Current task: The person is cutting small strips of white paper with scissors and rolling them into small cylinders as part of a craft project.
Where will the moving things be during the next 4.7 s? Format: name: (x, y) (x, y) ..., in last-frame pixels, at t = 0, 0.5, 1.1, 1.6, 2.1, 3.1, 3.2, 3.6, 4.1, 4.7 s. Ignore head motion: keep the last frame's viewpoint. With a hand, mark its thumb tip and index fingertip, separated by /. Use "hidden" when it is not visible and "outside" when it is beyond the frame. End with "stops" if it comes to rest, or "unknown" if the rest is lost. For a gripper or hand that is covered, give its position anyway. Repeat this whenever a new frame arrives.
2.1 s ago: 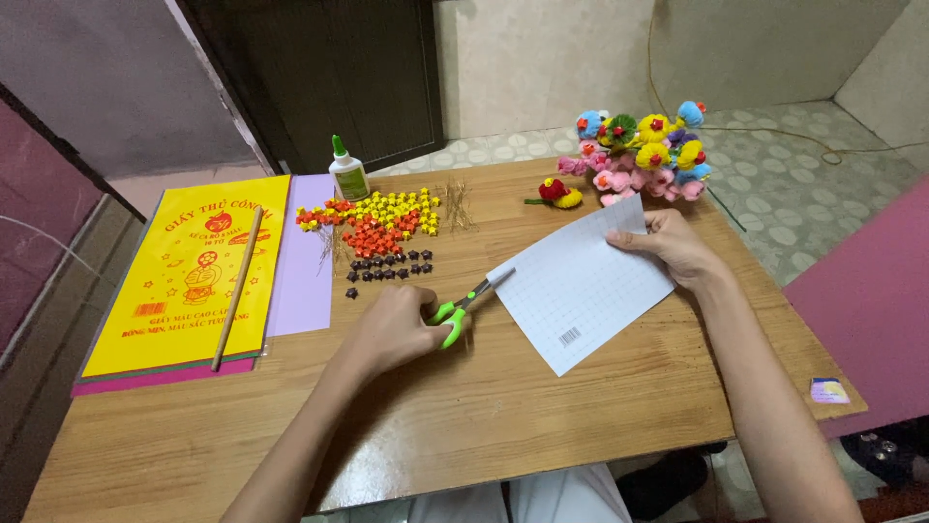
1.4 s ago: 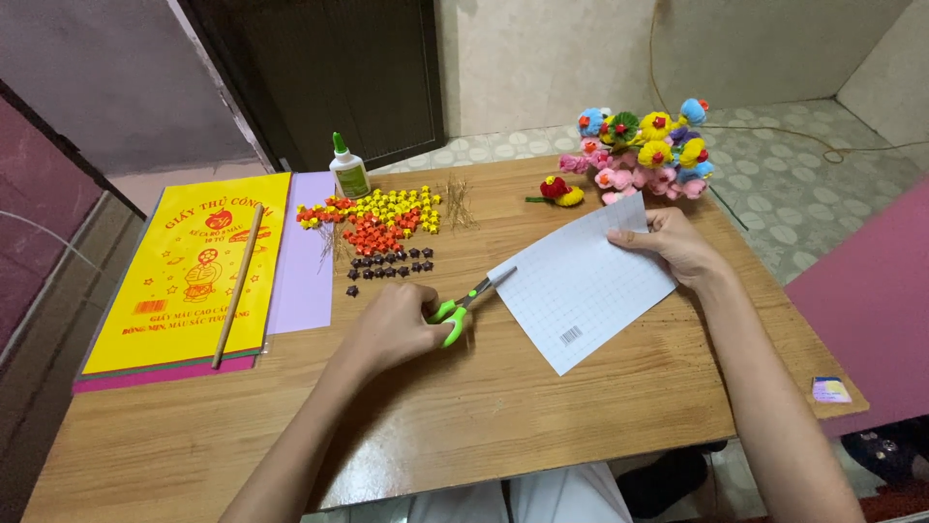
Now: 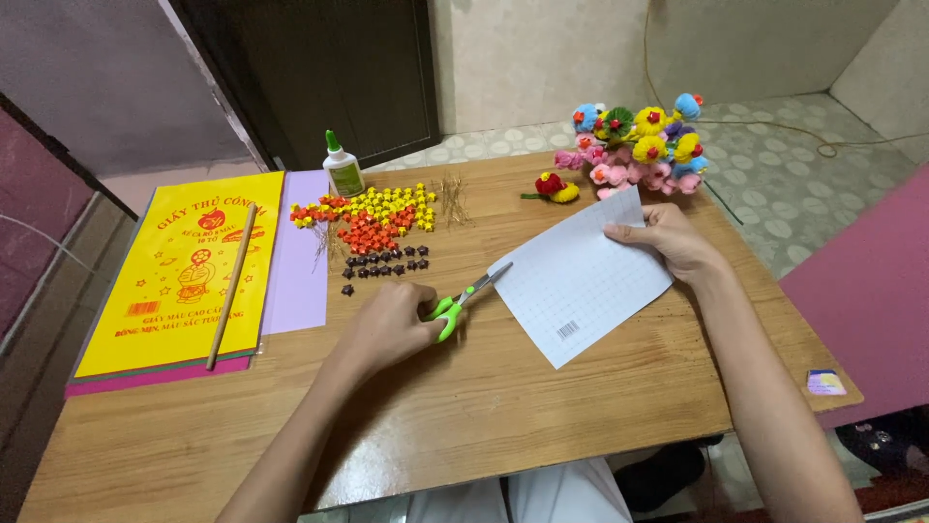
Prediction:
white gridded paper sheet: (582, 276) (581, 274) (564, 282) (560, 288) (560, 287) (547, 297) stops
right hand: (602, 232)/(606, 227) (602, 231)/(605, 228) (584, 240)/(589, 239) (580, 244)/(584, 242) (581, 243)/(586, 242) (565, 251)/(567, 250) stops

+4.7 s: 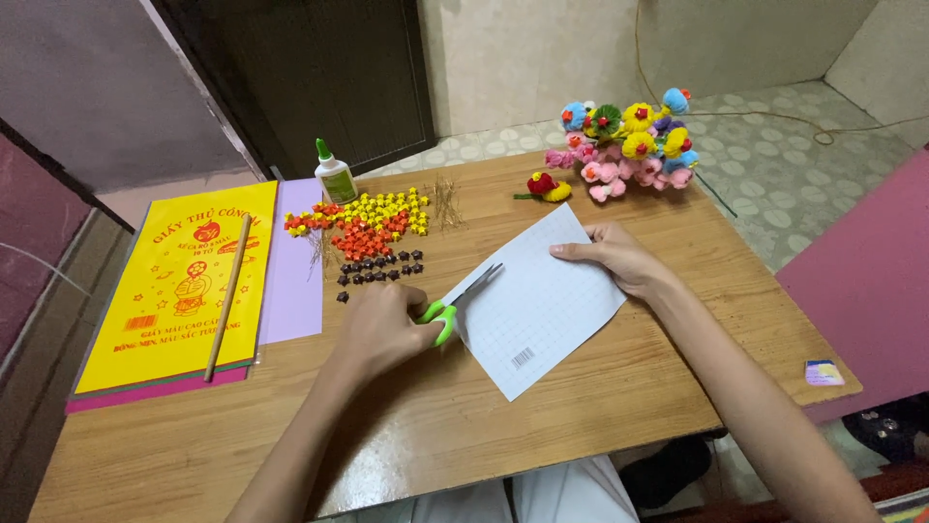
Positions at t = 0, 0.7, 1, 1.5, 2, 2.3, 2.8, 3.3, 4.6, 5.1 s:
white gridded paper sheet: (534, 301) (524, 310) (524, 310) (525, 310) (518, 320) (515, 322) (515, 323) (514, 324) (505, 341) (507, 341)
left hand: (435, 326)/(415, 334) (441, 325)/(421, 333) (442, 324)/(424, 332) (439, 324)/(425, 335) (441, 325)/(422, 333) (446, 327)/(423, 330) (450, 325)/(425, 331) (441, 323)/(427, 330) (456, 328)/(428, 334) (460, 323)/(432, 331)
right hand: (549, 254)/(554, 254) (538, 261)/(542, 262) (539, 260)/(543, 261) (539, 261)/(542, 262) (530, 267)/(536, 269) (526, 268)/(533, 272) (527, 269)/(530, 272) (528, 269)/(530, 272) (518, 272)/(514, 272) (521, 269)/(515, 269)

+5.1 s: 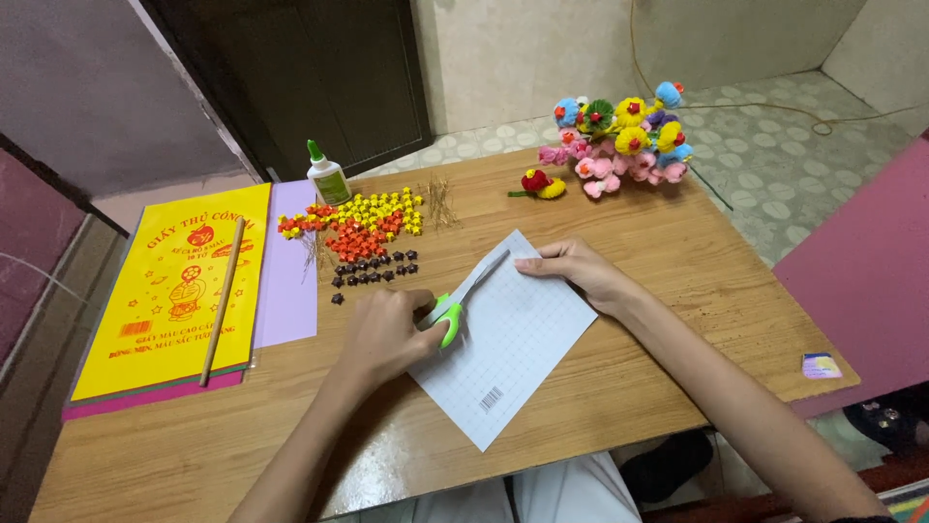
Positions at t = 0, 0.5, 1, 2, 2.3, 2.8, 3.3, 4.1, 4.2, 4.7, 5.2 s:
green-handled scissors: (457, 304) (459, 304) (457, 303) (457, 302) (462, 302) (461, 302) (460, 300) (459, 299) (458, 299) (464, 302) (477, 327)
white gridded paper sheet: (502, 340) (503, 341) (501, 339) (497, 340) (490, 356) (489, 357) (489, 358) (632, 283) (649, 274) (655, 279) (676, 278)
narrow paper strip, white with a dark side: hidden hidden hidden hidden (469, 280) (468, 282) (467, 280) (477, 273) (476, 273) (480, 275) (499, 295)
left hand: (454, 324)/(427, 332) (455, 322)/(428, 331) (447, 324)/(426, 328) (452, 320)/(424, 331) (458, 318)/(429, 331) (457, 319)/(432, 324) (452, 316)/(430, 329) (450, 323)/(439, 321) (450, 325)/(440, 323) (457, 325)/(442, 326) (467, 350)/(455, 342)
right hand: (515, 268)/(510, 268) (523, 250)/(512, 255) (519, 249)/(510, 257) (516, 250)/(506, 252) (507, 260)/(497, 261) (506, 261)/(497, 262) (505, 261)/(496, 263) (665, 215)/(666, 212) (689, 216)/(693, 212) (681, 211)/(702, 191) (500, 294)/(500, 280)

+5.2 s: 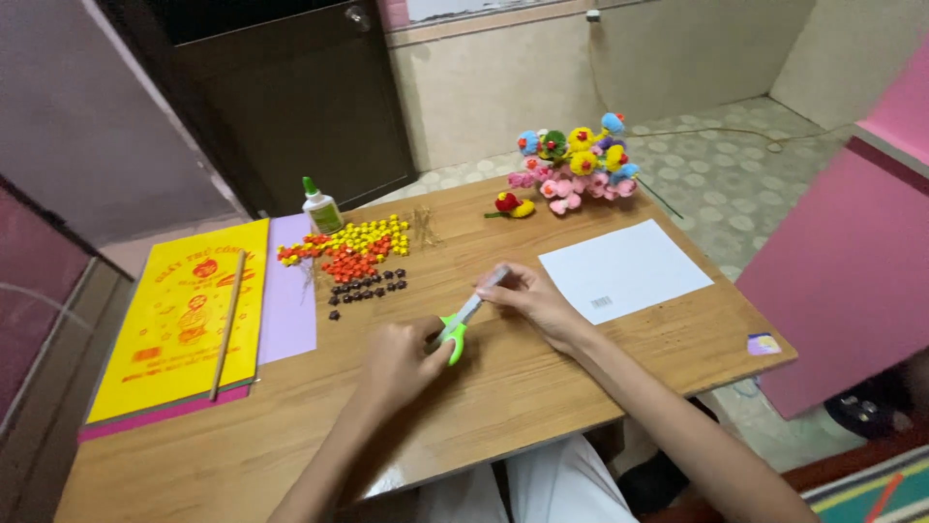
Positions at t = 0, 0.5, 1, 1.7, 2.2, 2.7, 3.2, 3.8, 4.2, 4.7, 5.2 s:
green-handled scissors: (460, 324) (260, 329) (190, 349) stops
narrow paper strip, white with a dark side: (479, 298) (529, 266) (511, 261) (472, 247) (480, 277) (473, 262) (457, 253) (466, 251) (465, 250) (465, 268) (465, 262)
left hand: (453, 346)/(442, 341) (265, 353)/(245, 331) (173, 372)/(157, 344) (450, 247)/(451, 250) (453, 263)/(456, 263) (472, 265)/(474, 261) (461, 255)/(459, 261) (460, 254)/(461, 251) (463, 255)/(467, 258) (467, 259)/(470, 256) (458, 259)/(459, 259)
right hand: (479, 294)/(479, 283) (539, 236)/(533, 235) (498, 246)/(497, 230) (481, 249)/(471, 241) (473, 261)/(466, 250) (471, 260)/(461, 251) (465, 258)/(460, 261) (468, 252)/(467, 258) (466, 252)/(466, 257) (468, 250)/(474, 243) (470, 262)/(470, 257)

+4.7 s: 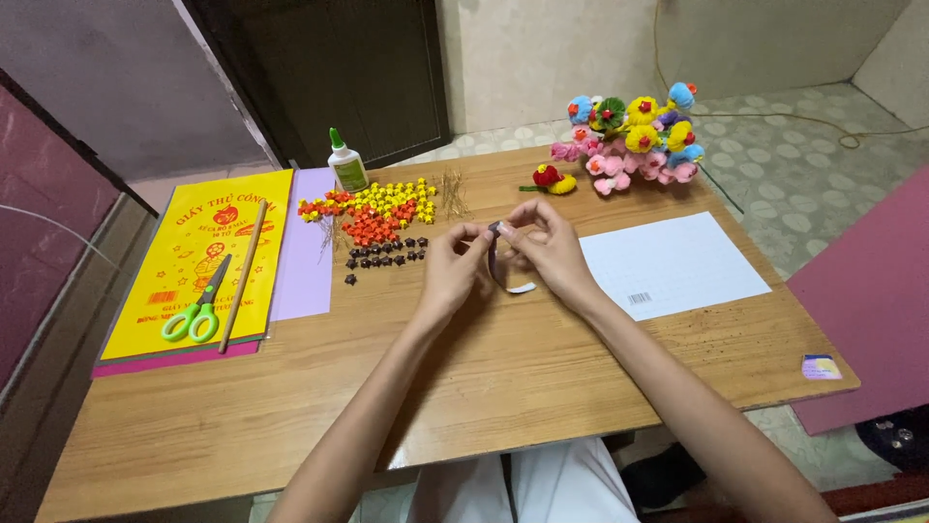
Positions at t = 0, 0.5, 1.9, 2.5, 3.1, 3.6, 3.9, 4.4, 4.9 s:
narrow paper strip, white with a dark side: (493, 247) (495, 241) (497, 237) (496, 241) (490, 274) (512, 263) (523, 249) (481, 225) (487, 224)

